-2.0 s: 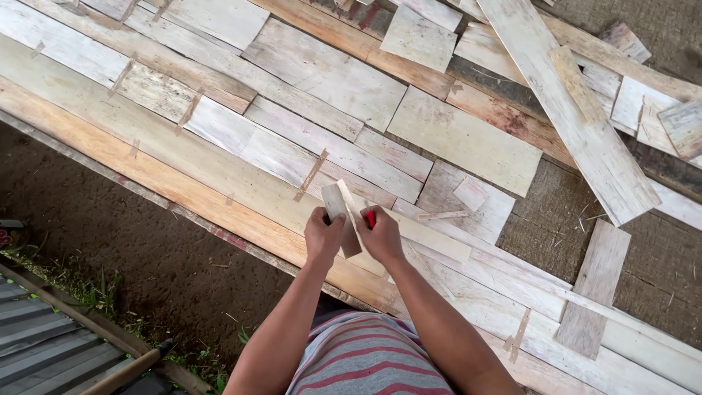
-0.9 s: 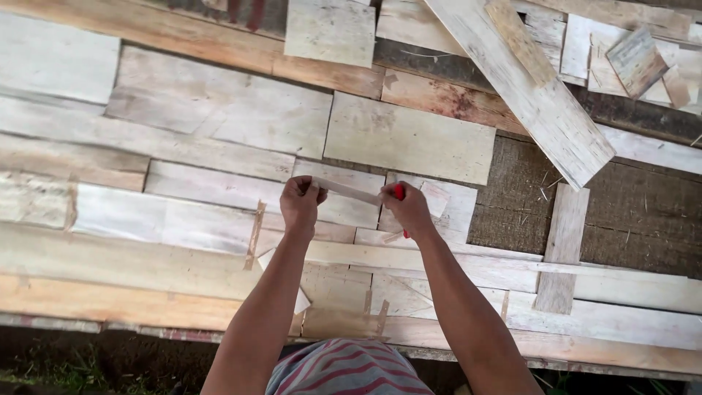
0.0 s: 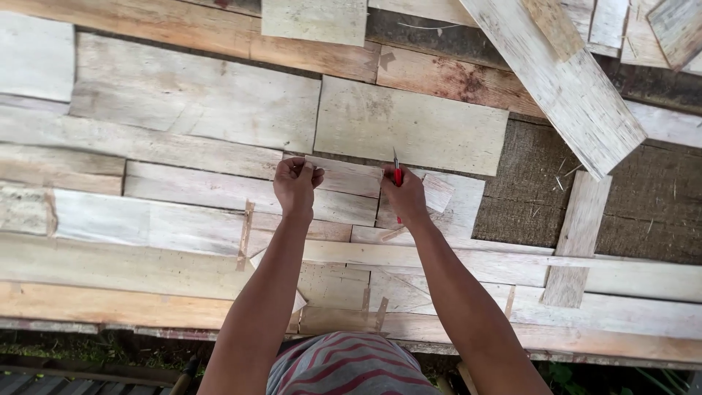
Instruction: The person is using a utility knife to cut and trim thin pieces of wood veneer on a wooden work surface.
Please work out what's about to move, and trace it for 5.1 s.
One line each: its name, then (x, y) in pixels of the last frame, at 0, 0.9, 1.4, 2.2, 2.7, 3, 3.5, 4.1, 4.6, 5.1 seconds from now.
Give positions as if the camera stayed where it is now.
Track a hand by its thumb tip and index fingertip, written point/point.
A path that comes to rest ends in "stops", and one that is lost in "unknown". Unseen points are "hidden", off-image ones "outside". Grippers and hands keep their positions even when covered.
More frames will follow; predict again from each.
red utility knife: (398, 181) (282, 336) (293, 341) (293, 343) hidden hidden hidden hidden hidden hidden
narrow pale veneer strip: (346, 168) (236, 345) (255, 349) (253, 357) (232, 354) (232, 345) (232, 342) (230, 342) (231, 342) (234, 348)
left hand: (307, 163)/(304, 162) (205, 349)/(196, 345) (228, 354)/(222, 351) (220, 368)/(219, 365) (223, 358)/(220, 357) (230, 349)/(226, 348) (232, 346)/(226, 346) (231, 347)/(225, 346) (231, 347)/(227, 347) (229, 350)/(223, 352)
right hand: (382, 181)/(382, 172) (273, 353)/(276, 342) (286, 352)/(290, 338) (290, 351)/(291, 342) (247, 359)/(252, 349) (241, 349)/(248, 342) (243, 345)/(248, 338) (242, 348)/(245, 343) (247, 343)/(250, 339) (257, 341)/(260, 337)

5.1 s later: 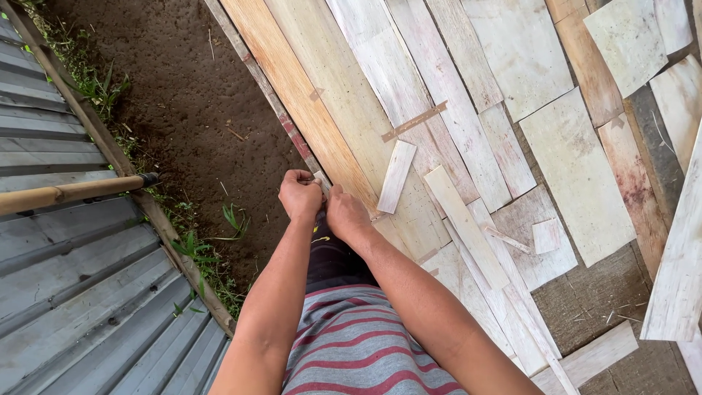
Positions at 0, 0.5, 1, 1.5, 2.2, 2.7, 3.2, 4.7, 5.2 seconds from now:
red utility knife: hidden hidden hidden hidden hidden hidden (430, 231) (535, 196) (531, 198)
narrow pale veneer strip: (325, 184) (329, 191) (333, 197) (337, 202) (337, 204) (341, 210) (403, 177) (527, 151) (524, 152)
left hand: (320, 182)/(313, 179) (316, 182)/(308, 179) (316, 183)/(305, 179) (319, 183)/(308, 178) (318, 184)/(308, 179) (315, 185)/(307, 176) (383, 156)/(378, 146) (494, 131)/(505, 122) (491, 132)/(503, 123)
right hand: (332, 200)/(336, 200) (339, 213)/(344, 212) (346, 224)/(351, 225) (352, 234)/(358, 235) (357, 243)/(364, 243) (366, 263)/(372, 261) (418, 214)/(421, 214) (541, 182)/(537, 186) (535, 184)/(531, 188)

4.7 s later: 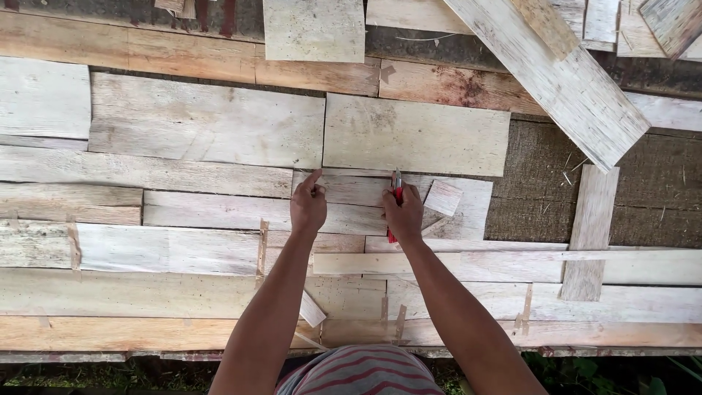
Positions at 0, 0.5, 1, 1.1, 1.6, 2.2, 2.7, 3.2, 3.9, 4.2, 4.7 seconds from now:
red utility knife: (396, 201) (397, 202) (400, 202) (399, 202) (391, 197) (396, 200) (397, 189) (393, 187) (334, 312) (315, 341) (357, 316)
thin veneer sliver: (310, 341) (310, 341) (310, 341) (310, 341) (310, 341) (310, 341) (310, 341) (310, 341) (310, 341) (310, 341) (344, 286)
left hand: (319, 190)/(319, 172) (319, 191)/(320, 174) (319, 191)/(317, 174) (319, 191)/(318, 173) (325, 195)/(323, 172) (333, 196)/(326, 165) (345, 181)/(350, 156) (346, 178)/(350, 154) (268, 303)/(263, 301) (268, 334)/(264, 334) (325, 322)/(324, 312)
right hand: (386, 192)/(391, 188) (387, 193)/(390, 192) (390, 190)/(392, 190) (388, 189)/(390, 189) (385, 190)/(390, 185) (387, 193)/(394, 183) (389, 188)/(396, 165) (387, 188)/(391, 165) (327, 330)/(332, 315) (316, 356)/(320, 341) (335, 311)/(341, 304)

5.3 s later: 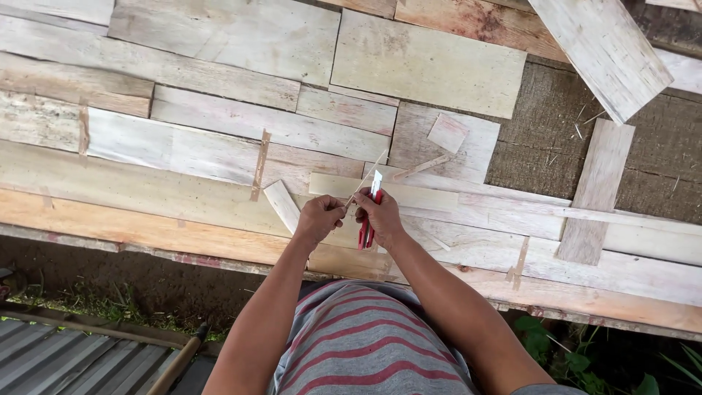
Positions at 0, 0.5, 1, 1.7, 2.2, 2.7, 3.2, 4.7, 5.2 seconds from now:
red utility knife: (372, 207) (385, 185) (388, 137) (380, 100) (378, 98) (359, 149) (305, 227) (287, 276) (286, 276)
thin veneer sliver: (366, 178) (362, 185) (337, 119) (335, 90) (334, 89) (319, 161) (282, 251) stops
left hand: (344, 210)/(344, 210) (341, 206)/(343, 205) (303, 116)/(304, 107) (311, 105)/(306, 83) (311, 103)/(308, 80) (301, 169)/(303, 167) (268, 272)/(273, 270) (279, 285)/(282, 282) (278, 280)/(281, 280)
right hand: (352, 195)/(360, 194) (369, 171)/(378, 169) (367, 126)/(374, 124) (360, 95)/(366, 93) (359, 96)/(365, 93) (338, 153)/(341, 147) (287, 237)/(291, 220) (292, 281)/(299, 275) (292, 284)/(299, 276)

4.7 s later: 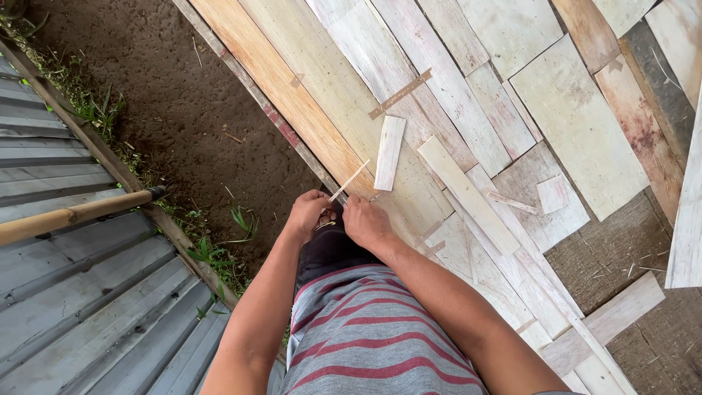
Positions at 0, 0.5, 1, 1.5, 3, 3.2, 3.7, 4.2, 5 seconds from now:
red utility knife: (343, 201) (342, 200) (342, 199) (343, 198) (343, 197) (343, 197) (343, 199) (366, 216) (370, 195)
left hand: (331, 203)/(333, 202) (336, 197)/(335, 200) (336, 195)/(334, 199) (334, 196)/(335, 199) (334, 197)/(335, 200) (334, 196)/(336, 199) (335, 196)/(336, 200) (329, 195)/(329, 197) (357, 181)/(357, 184)
right hand: (345, 208)/(353, 208) (344, 210)/(352, 209) (343, 208)/(352, 208) (343, 210)/(352, 208) (346, 209)/(352, 207) (345, 208)/(352, 208) (347, 210)/(352, 211) (351, 214)/(359, 222) (360, 168)/(364, 179)

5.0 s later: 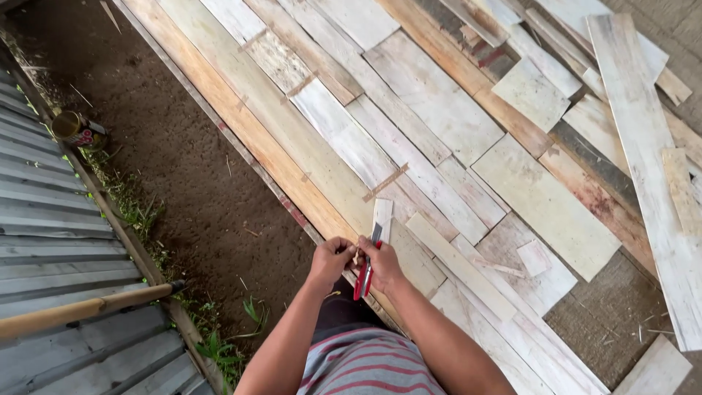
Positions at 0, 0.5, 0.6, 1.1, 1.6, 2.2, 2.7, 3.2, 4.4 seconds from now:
red utility knife: (367, 261) (378, 235) (380, 235) (392, 251) (401, 255) (430, 249) (462, 237) (492, 185) (488, 179)
thin veneer sliver: (356, 252) (378, 222) (382, 221) (403, 225) (416, 224) (414, 228) (437, 209) (472, 161) (470, 163)
left hand: (355, 247)/(355, 251) (357, 237)/(358, 241) (358, 237)/(358, 240) (378, 235)/(378, 226) (347, 211)/(353, 230) (399, 229)/(398, 230) (419, 202)/(418, 203) (450, 169)/(455, 149) (458, 182)/(465, 154)
right hand: (357, 238)/(361, 247) (361, 230)/(367, 234) (361, 231)/(367, 237) (385, 230)/(383, 232) (390, 236)/(390, 238) (425, 229)/(426, 228) (453, 219)/(457, 217) (479, 178)/(480, 182) (476, 173)/(479, 177)

